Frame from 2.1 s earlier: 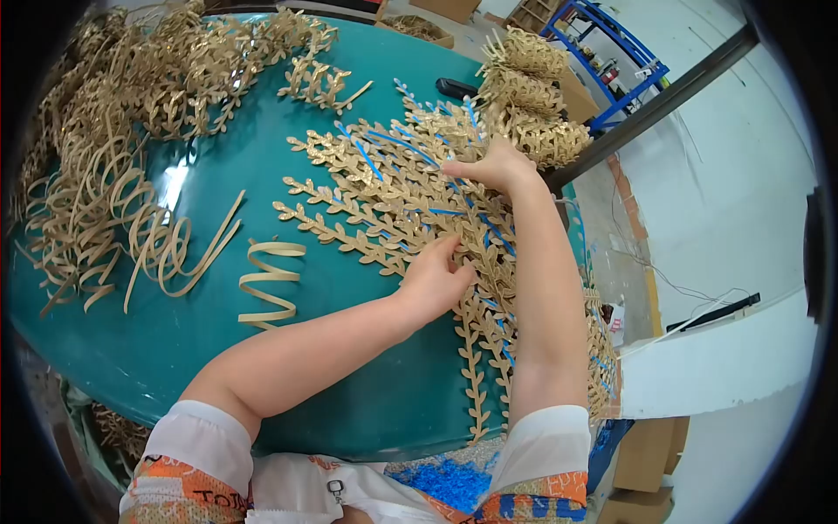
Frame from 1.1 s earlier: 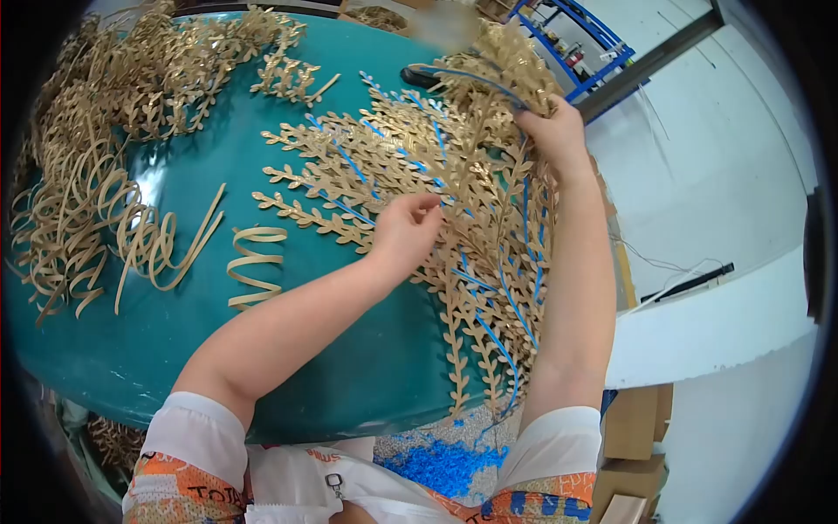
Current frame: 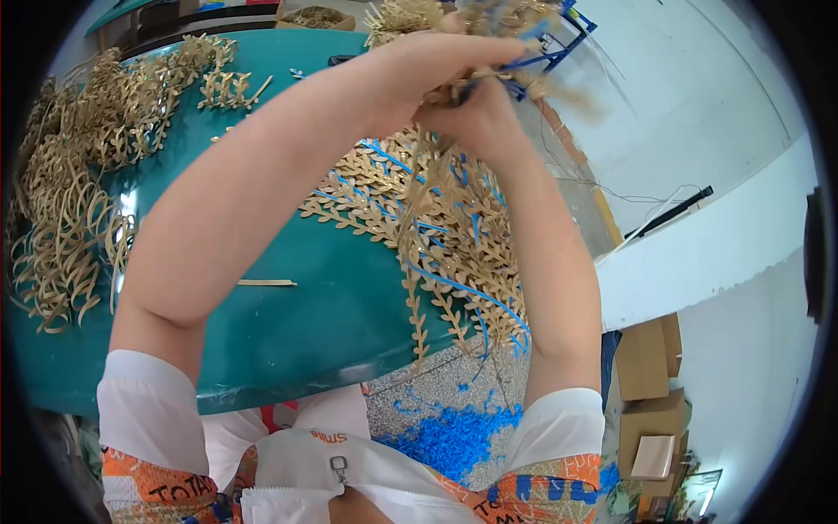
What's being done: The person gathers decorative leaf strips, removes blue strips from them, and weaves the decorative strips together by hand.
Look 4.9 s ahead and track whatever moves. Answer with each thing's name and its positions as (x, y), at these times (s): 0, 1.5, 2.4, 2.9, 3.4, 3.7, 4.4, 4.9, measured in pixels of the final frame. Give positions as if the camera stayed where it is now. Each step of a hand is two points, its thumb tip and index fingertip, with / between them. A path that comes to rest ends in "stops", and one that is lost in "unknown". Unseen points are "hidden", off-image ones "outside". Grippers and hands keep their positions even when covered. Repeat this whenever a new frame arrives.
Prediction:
bunch of gold leaf strips with blue backing: (435, 164) (544, 187) (620, 244) (649, 288) (683, 377) (694, 414) (644, 478) (595, 458)
left hand: (496, 41)/(495, 58) (511, 173)/(507, 155) (499, 208)/(501, 183) (468, 268)/(490, 237) (470, 270)/(487, 246) (464, 267)/(484, 240) (489, 323)/(531, 305) outside/(511, 504)
right hand: (414, 116)/(431, 73) (666, 162)/(657, 154) (765, 209)/(756, 202) (785, 243)/(785, 238) (772, 376)/(772, 373) (759, 405)/(759, 402) (703, 488)/(705, 480) (663, 510)/(674, 500)

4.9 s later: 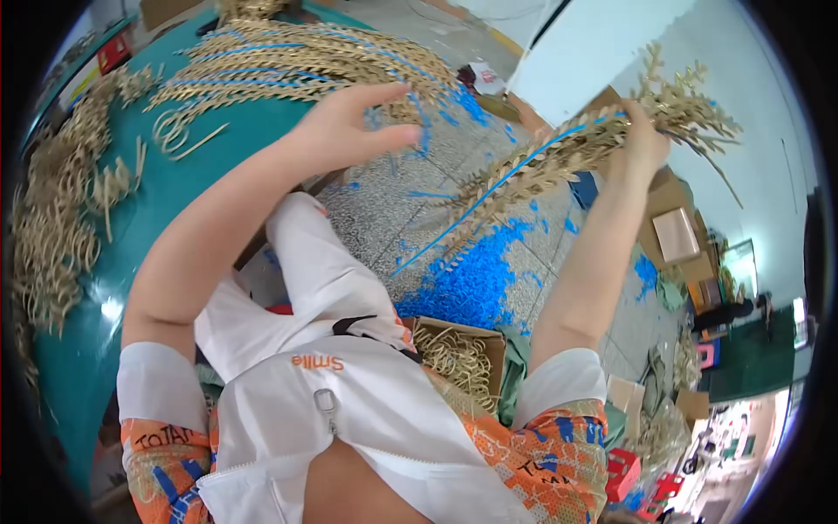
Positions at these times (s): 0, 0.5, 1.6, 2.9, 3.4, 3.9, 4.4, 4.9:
bunch of gold leaf strips with blue backing: (563, 155) (456, 169) (196, 311) (285, 340) (288, 331) stops
single gold leaf strip: hidden hidden hidden hidden hidden (203, 303) (181, 311) (181, 264)
left hand: (407, 137)/(406, 90) (550, 65)/(545, 69) (128, 356)/(116, 308) (177, 437)/(178, 431) (181, 385)/(174, 379) (194, 308)/(215, 294) (160, 333)/(170, 317) (151, 286)/(158, 272)
right hand: (628, 97)/(638, 96) (472, 79)/(518, 60) (356, 197)/(355, 165) (281, 230)/(276, 223) (277, 254)/(273, 247) (260, 266)/(250, 262) (246, 248)/(236, 246) (290, 201)/(279, 195)

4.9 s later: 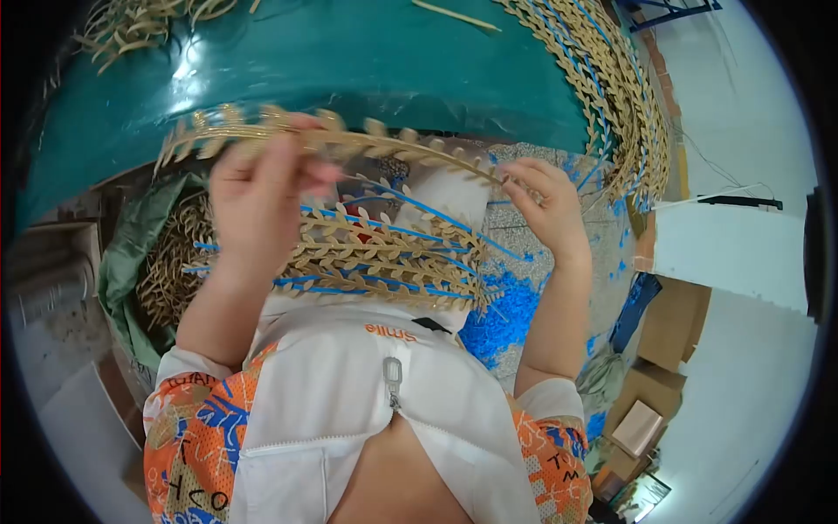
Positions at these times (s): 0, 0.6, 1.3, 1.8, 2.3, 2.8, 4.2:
single gold leaf strip: (340, 138) (456, 66) (348, 124) (395, 151) (456, 153) (461, 132) (367, 123)
blue backing strip: hidden hidden (348, 124) (409, 111) (466, 105) (545, 203) (527, 250)
left hand: (277, 143)/(307, 131) (399, 114)/(410, 130) (293, 70)/(320, 140) (384, 104)/(375, 121) (359, 45)/(374, 111) outside/(309, 18) unknown
right hand: (511, 190)/(506, 172) (516, 160)/(523, 133) (410, 142)/(418, 93) (436, 125)/(443, 110) (496, 103)/(499, 91) (636, 245)/(630, 241) (619, 322)/(615, 319)

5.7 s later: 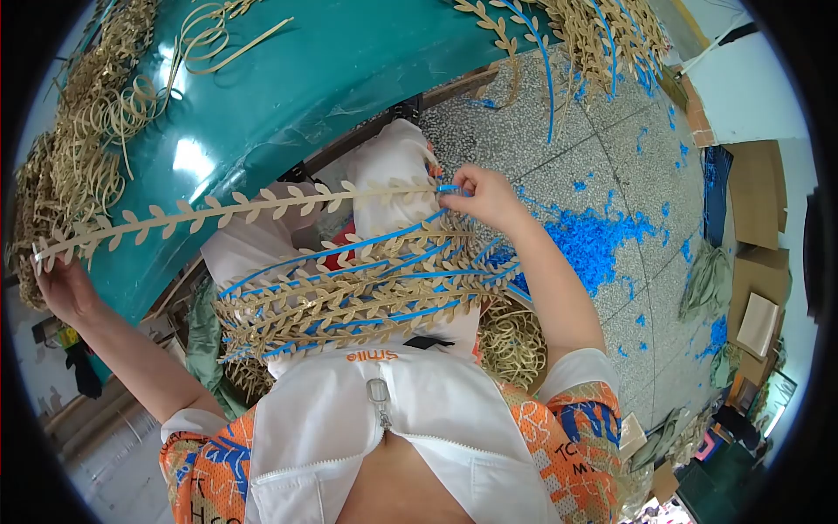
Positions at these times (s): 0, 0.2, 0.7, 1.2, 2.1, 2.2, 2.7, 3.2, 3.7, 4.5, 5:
single gold leaf strip: (262, 204) (261, 201) (287, 174) (293, 177) (248, 143) (239, 148) (103, 223) (59, 328) (212, 235) (264, 472) (274, 496)
blue backing strip: (452, 190) (451, 183) (520, 161) hidden hidden hidden hidden hidden hidden hidden hidden
tan spiral strip: (209, 33) (209, 33) (209, 33) (209, 33) (209, 33) (209, 33) (209, 33) (209, 33) (215, 42) outside hidden
left hand: (39, 267)/(40, 266) (36, 262)/(37, 261) (47, 243)/(49, 238) (49, 228)/(51, 228) (37, 199)/(37, 204) (36, 204)/(38, 207) (83, 224)/(95, 231) (33, 347)/(53, 334) (175, 19)/(180, 23) unknown
right hand: (448, 199)/(458, 193) (448, 191)/(455, 187) (562, 162)/(551, 170) (645, 241)/(638, 242) (464, 199)/(467, 182) (471, 199)/(474, 182) (435, 166)/(426, 137) (83, 287)/(46, 284) unknown

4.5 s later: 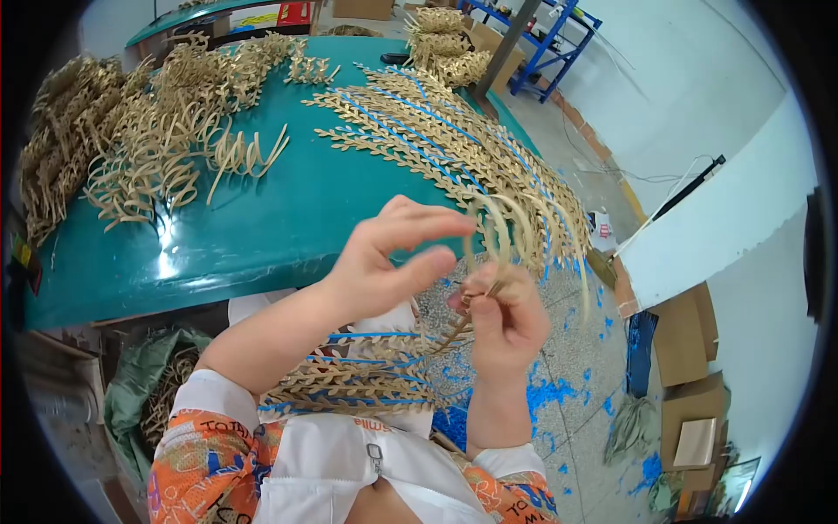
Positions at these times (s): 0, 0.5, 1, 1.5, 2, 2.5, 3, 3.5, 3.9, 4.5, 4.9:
single gold leaf strip: (452, 338) (446, 356) (452, 310) (440, 298) (435, 301) (456, 291) (467, 286) (481, 300) (504, 277) (492, 325) (522, 276)
tan spiral strip: (517, 236) (526, 225) (533, 233) (533, 252) (513, 196) (500, 190) (529, 216) (541, 239) (553, 232) (549, 278) (575, 240)
left hand: (452, 259)/(472, 240) (444, 246)/(463, 224) (417, 275)/(473, 249) (423, 297)/(460, 275) (406, 242)/(440, 233) (412, 214)/(439, 206) (410, 205)/(449, 203) (423, 210)/(469, 206) (452, 189)/(498, 209) (491, 226)/(519, 252) (514, 278)/(532, 270)
right hand: (473, 300)/(476, 281) (459, 337)/(464, 317) (445, 328)/(455, 321) (433, 316)/(448, 304) (425, 345)/(456, 284) (459, 319)/(473, 290) (474, 314)/(495, 275) (484, 316)/(502, 279) (506, 294)/(514, 282) (503, 333)/(510, 320) (524, 290)/(531, 278)

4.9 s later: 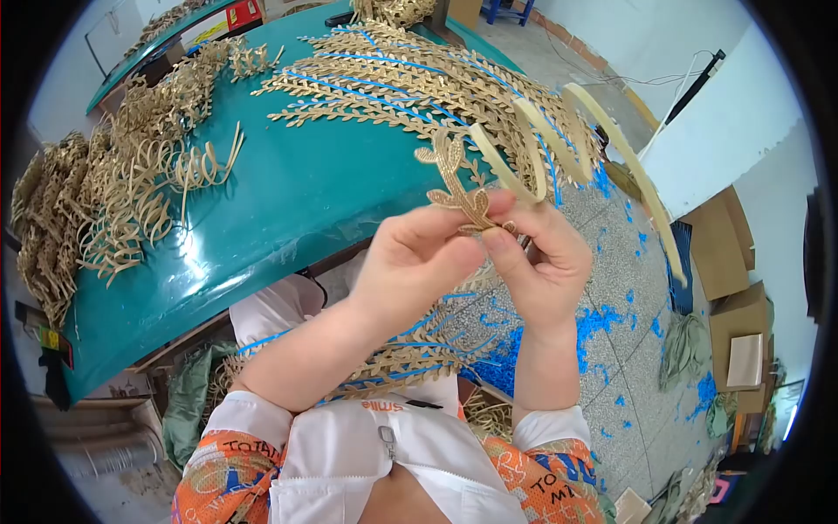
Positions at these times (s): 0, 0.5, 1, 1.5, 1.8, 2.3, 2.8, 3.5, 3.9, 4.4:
single gold leaf strip: (478, 216) (465, 218) (427, 220) (409, 237) (409, 264) (435, 202) (414, 229) (402, 257) (401, 280) (474, 178)
tan spiral strip: (557, 151) (538, 89) (449, 82) (483, 121) (497, 147) (467, 96) (422, 74) (468, 133) (492, 171) (478, 113)
left hand: (460, 223)/(489, 205) (392, 92)/(447, 96) (264, 109)/(326, 95) (257, 120)/(313, 110) (280, 127)/(333, 130) (384, 172)/(426, 158) (260, 134)/(320, 125) (253, 139)/(304, 140) (283, 141)/(347, 150) (488, 238)/(492, 171)
right hand: (489, 235)/(493, 216) (464, 266)/(475, 201) (477, 260)/(490, 221) (471, 254)/(483, 206) (466, 240)/(466, 202) (442, 242)/(464, 188) (452, 281)/(466, 229) (473, 283)/(481, 225) (479, 274)/(484, 228) (490, 218)/(492, 196)

